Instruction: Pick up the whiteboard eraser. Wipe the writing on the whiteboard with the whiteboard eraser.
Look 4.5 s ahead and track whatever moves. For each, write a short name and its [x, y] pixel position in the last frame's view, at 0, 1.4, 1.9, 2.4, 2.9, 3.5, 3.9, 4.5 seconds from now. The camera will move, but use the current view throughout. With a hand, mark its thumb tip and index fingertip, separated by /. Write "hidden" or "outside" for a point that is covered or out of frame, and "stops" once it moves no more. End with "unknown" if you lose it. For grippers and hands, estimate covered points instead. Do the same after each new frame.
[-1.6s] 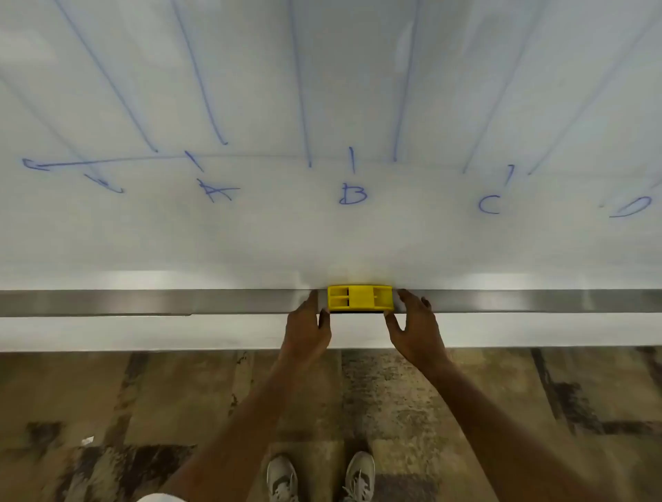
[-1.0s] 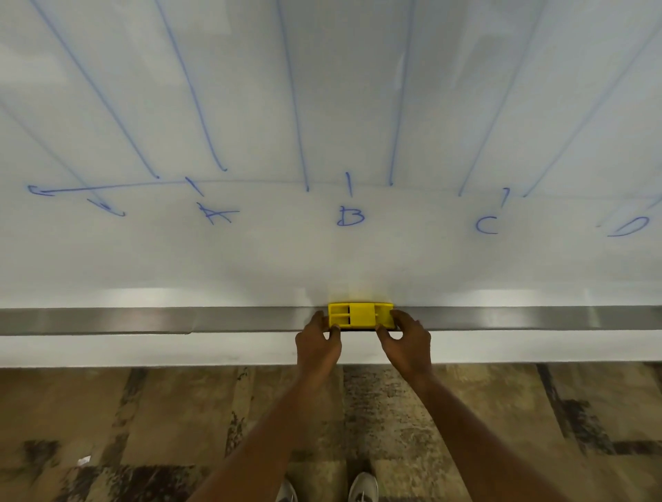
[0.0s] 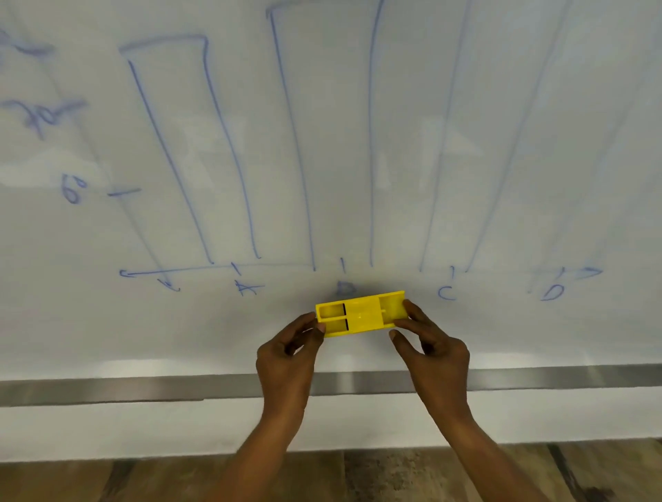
yellow whiteboard eraser: [362, 314] outside outside outside outside hidden outside hidden
left hand: [318, 332]/[314, 316] outside outside outside unknown
right hand: [392, 336]/[393, 322] outside outside outside outside unknown

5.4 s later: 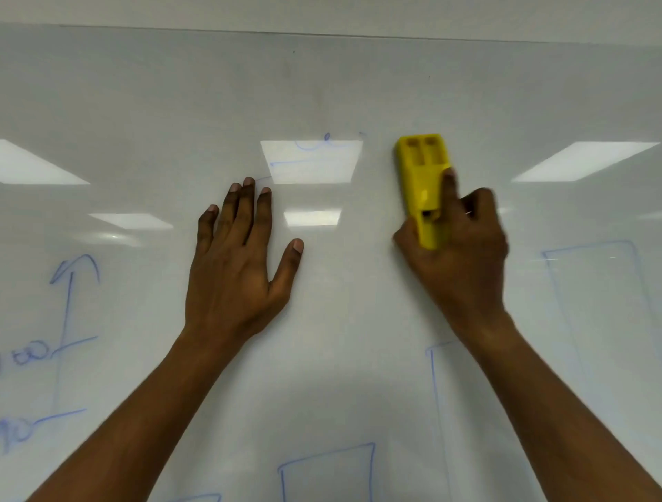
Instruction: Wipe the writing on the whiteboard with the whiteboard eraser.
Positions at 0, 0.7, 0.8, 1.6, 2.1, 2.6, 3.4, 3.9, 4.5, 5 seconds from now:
yellow whiteboard eraser: [425, 188] [417, 141] [365, 140] [316, 200] [288, 200] [272, 209] [445, 210] [406, 220] [443, 252] [495, 250]
left hand: [290, 239]/[256, 187] [291, 237]/[257, 186] [287, 236]/[257, 187] [268, 230]/[257, 186] [255, 226]/[225, 184] [265, 228]/[217, 185] [284, 236]/[241, 185] [297, 240]/[262, 185] [337, 265]/[306, 213] [337, 265]/[304, 213]
right hand: [411, 222]/[454, 172] [398, 172]/[443, 126] [351, 173]/[387, 122] [322, 233]/[344, 177] [301, 232]/[313, 173] [282, 239]/[299, 182] [423, 242]/[470, 200] [395, 239]/[434, 200] [433, 274]/[471, 231] [476, 268]/[521, 231]

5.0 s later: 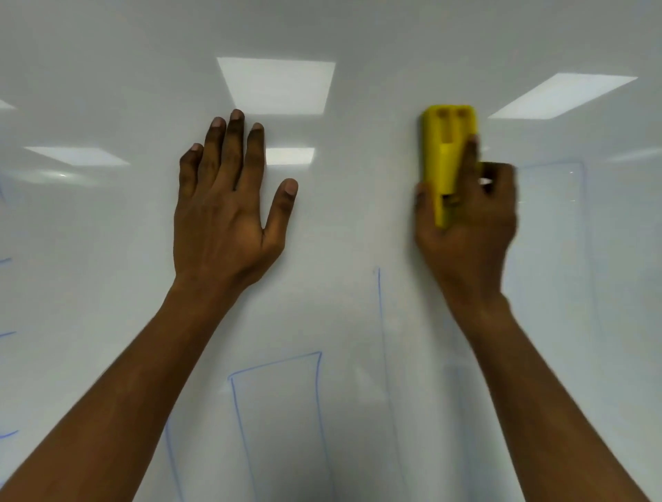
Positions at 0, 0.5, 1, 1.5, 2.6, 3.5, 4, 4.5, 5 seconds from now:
yellow whiteboard eraser: [449, 166] [467, 190] [564, 182] [556, 196] [589, 195] [525, 269] [492, 296] [423, 336] [377, 353]
left hand: [281, 179]/[243, 120] [297, 197]/[258, 139] stops
right hand: [429, 185]/[477, 145] [442, 207]/[495, 171] [537, 193]/[600, 172] [530, 212]/[587, 182] [562, 208]/[623, 181] [519, 289]/[555, 249] [487, 314]/[518, 274] [418, 353]/[444, 311] [377, 372]/[397, 327]

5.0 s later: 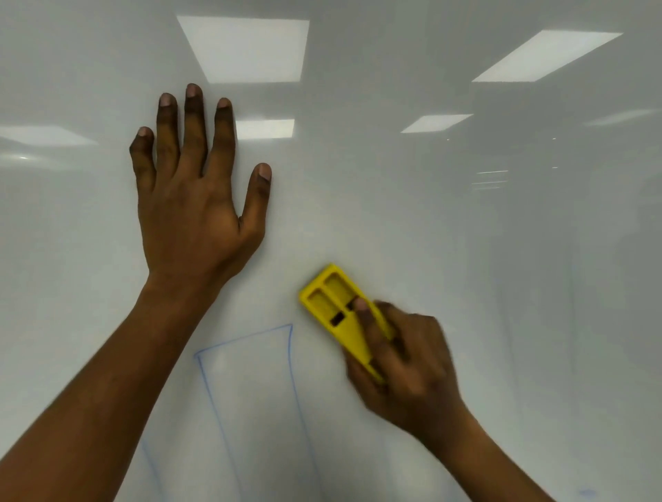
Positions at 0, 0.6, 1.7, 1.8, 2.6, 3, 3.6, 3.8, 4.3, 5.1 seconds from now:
yellow whiteboard eraser: [351, 322] [407, 287] [411, 340] [495, 309] [485, 279] [484, 317] [556, 290] [539, 279] [601, 305] [553, 306]
left hand: [253, 164]/[208, 96] [255, 165]/[208, 97] [278, 266]/[240, 209] [279, 265]/[243, 209] stops
right hand: [352, 341]/[369, 294] [394, 308]/[430, 266] [401, 352]/[438, 321] [471, 317]/[516, 295] [462, 288]/[510, 266] [467, 328]/[511, 304] [534, 297]/[581, 283] [516, 288]/[565, 275] [580, 308]/[623, 303] [528, 313]/[576, 304]

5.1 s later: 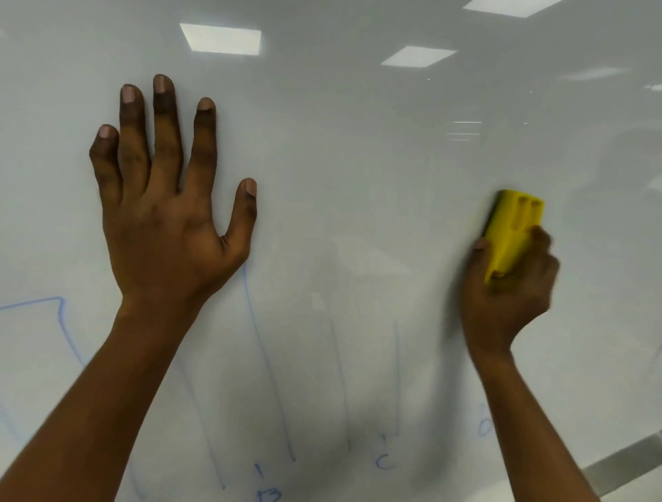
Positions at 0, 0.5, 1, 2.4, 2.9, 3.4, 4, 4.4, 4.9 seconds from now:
yellow whiteboard eraser: [511, 237] [473, 215] [297, 234] [310, 179] [242, 213] [245, 124] [165, 84] [167, 87] outside
left hand: [236, 177]/[186, 98] [218, 169]/[162, 91] [128, 143]/[48, 61] [60, 137]/[69, 78] [39, 141]/[58, 87] [81, 135]/[15, 71] [165, 58]/outside [223, 78]/[113, 10] outside
right hand: [487, 244]/[532, 237] [445, 217]/[493, 208] [287, 245]/[329, 210] [288, 190]/[342, 158] [230, 227]/[272, 189] [217, 137]/[280, 101] [192, 162]/[221, 69] [260, 107]/[277, 39] [262, 107]/[277, 43]

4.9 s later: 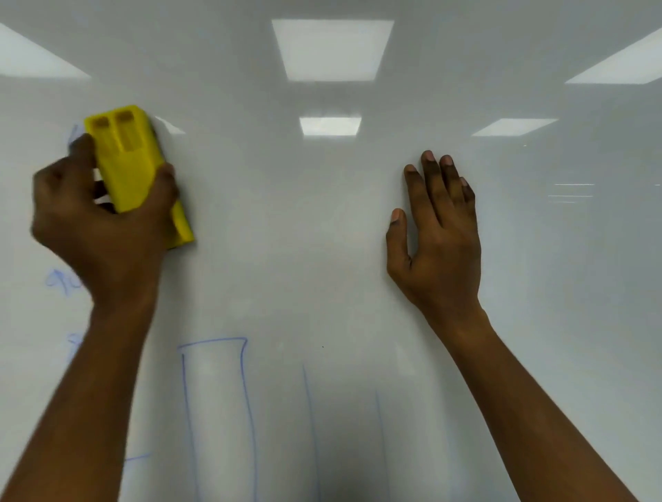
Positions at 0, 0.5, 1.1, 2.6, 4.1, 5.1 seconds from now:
yellow whiteboard eraser: [137, 178] [134, 170] [52, 159] [125, 232] [195, 311] [138, 307]
left hand: [164, 170]/[89, 135] [156, 165]/[105, 147] [75, 153]/[31, 140] [138, 246]/[107, 217] [222, 324]/[198, 289] [165, 311]/[123, 286]

